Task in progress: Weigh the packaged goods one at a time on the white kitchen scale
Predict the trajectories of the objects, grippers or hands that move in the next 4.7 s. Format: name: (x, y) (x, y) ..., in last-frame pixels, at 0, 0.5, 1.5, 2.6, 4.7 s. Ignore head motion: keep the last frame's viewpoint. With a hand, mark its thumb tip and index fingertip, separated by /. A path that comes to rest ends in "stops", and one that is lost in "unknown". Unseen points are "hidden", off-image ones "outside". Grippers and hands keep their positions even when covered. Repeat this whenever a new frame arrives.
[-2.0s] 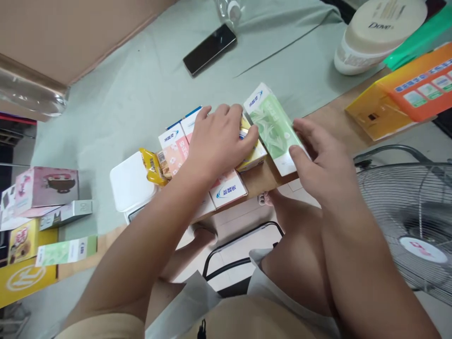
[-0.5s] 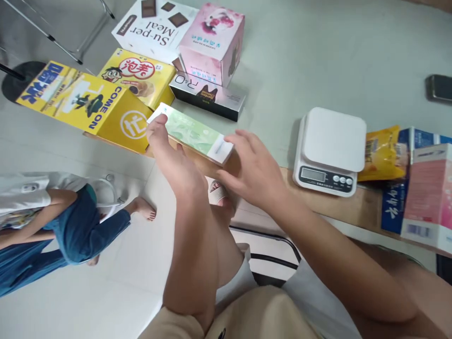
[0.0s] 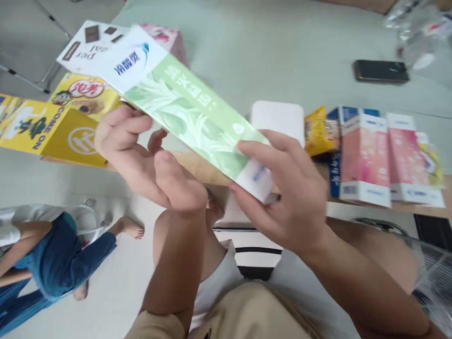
green and white toothpaste box: (187, 108) outside (383, 82) outside hidden
silver and black R&O toothpaste box: (158, 100) (158, 100) (158, 100) (158, 100) (170, 120)
left hand: (217, 140)/(203, 121) outside outside/(440, 13) outside (121, 105)/(144, 99)
right hand: (239, 178)/(231, 150) outside (395, 177)/(405, 147) outside (186, 142)/(185, 127)

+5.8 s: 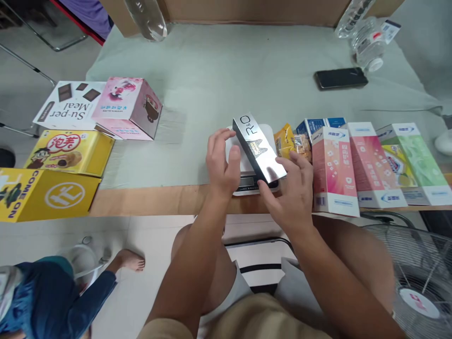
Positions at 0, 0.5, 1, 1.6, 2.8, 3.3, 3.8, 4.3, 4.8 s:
silver and black R&O toothpaste box: (258, 150) (447, 158) outside outside (446, 158) stops
pink glass cup box: (129, 107) (129, 107) (129, 107) (129, 107) (129, 107) (129, 107) (129, 107) (129, 108) (181, 87)
left hand: (234, 144)/(240, 136) (295, 215)/(284, 166) (380, 197)/(370, 164) (451, 142)/(441, 132) outside/(432, 126) (271, 144)/(256, 169) (149, 141)/(132, 129) (154, 135)/(131, 125) (177, 144)/(166, 110)
right hand: (262, 180)/(272, 161) (371, 210)/(362, 182) outside (435, 190)/(433, 167) unknown

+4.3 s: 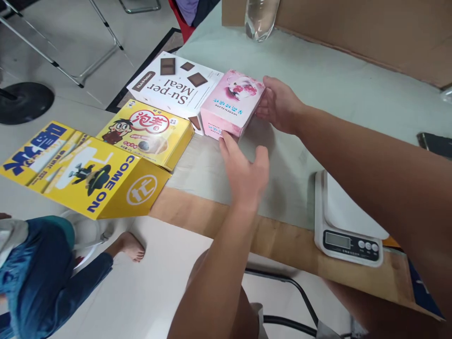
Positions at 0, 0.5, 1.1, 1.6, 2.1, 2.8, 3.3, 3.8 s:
pink glass cup box: (234, 104) (398, 123) (412, 190) outside hidden outside outside outside
left hand: (259, 144)/(233, 124) (343, 186)/(331, 135) (376, 226)/(341, 164) (410, 233)/(373, 171) unknown
right hand: (262, 82)/(241, 98) outside/(422, 138) outside/(449, 172) outside unknown

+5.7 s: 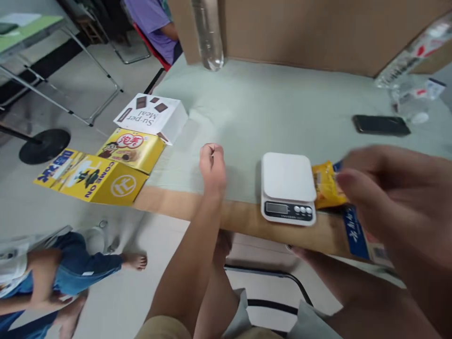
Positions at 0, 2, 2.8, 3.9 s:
white Super Meal box: (151, 116) (290, 142) (283, 162) hidden
left hand: (218, 146)/(220, 154) (257, 175)/(263, 154) (271, 162)/(260, 157) unknown

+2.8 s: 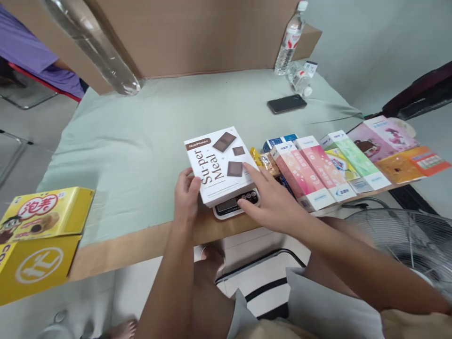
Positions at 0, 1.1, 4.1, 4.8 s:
white Super Meal box: (222, 165) hidden (341, 111) (341, 111)
yellow cream puff snack box: (44, 214) (44, 214) (44, 214) (60, 213)
right hand: (239, 199)/(241, 164) (397, 129)/(389, 117) unknown

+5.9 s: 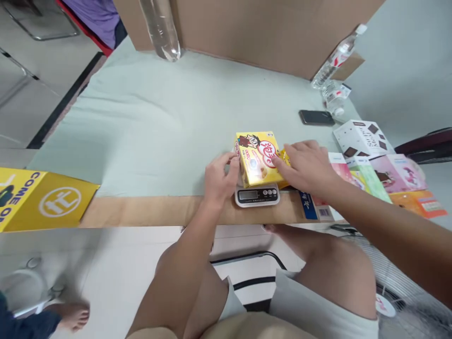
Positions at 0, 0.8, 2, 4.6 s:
yellow cream puff snack box: (259, 158) (291, 148) (349, 138) (334, 142)
tall yellow COME ON box: (42, 200) (42, 200) hidden (105, 138)
left hand: (234, 158)/(239, 160) (259, 157)/(250, 137) (341, 143)/(337, 133) (77, 184)/(70, 143)
right hand: (271, 157)/(278, 160) (305, 187)/(292, 156) (407, 173)/(380, 167) unknown

